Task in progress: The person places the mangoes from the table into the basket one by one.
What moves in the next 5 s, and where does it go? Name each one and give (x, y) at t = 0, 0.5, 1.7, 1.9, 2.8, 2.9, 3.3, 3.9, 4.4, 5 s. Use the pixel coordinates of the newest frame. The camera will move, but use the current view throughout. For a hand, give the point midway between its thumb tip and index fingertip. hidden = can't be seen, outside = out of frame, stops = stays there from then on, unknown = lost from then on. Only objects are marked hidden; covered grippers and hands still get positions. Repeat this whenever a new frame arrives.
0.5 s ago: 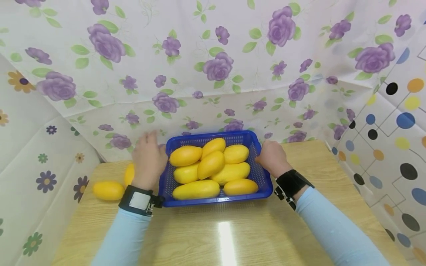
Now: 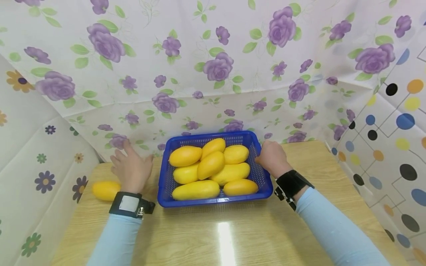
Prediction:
yellow mango: hidden hidden (142, 172) (143, 172) (192, 139) (206, 143) (233, 164) (242, 171) stops
left hand: (138, 147) (141, 161) (143, 175) (144, 175) (191, 140) (203, 144) (229, 163) (237, 169) (237, 167) (221, 156)

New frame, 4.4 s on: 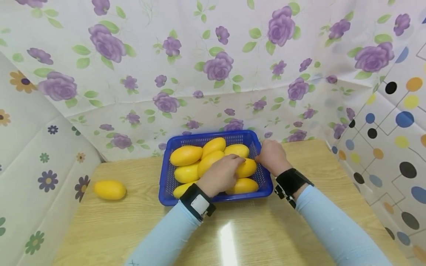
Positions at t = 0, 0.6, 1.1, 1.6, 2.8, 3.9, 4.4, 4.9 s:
yellow mango: (111, 190) (111, 190) (111, 190) (111, 190) hidden (114, 182) (125, 154) (164, 133)
left hand: (237, 166) (221, 155) (175, 138) (132, 148) (112, 172) (117, 183) (127, 155) (164, 133)

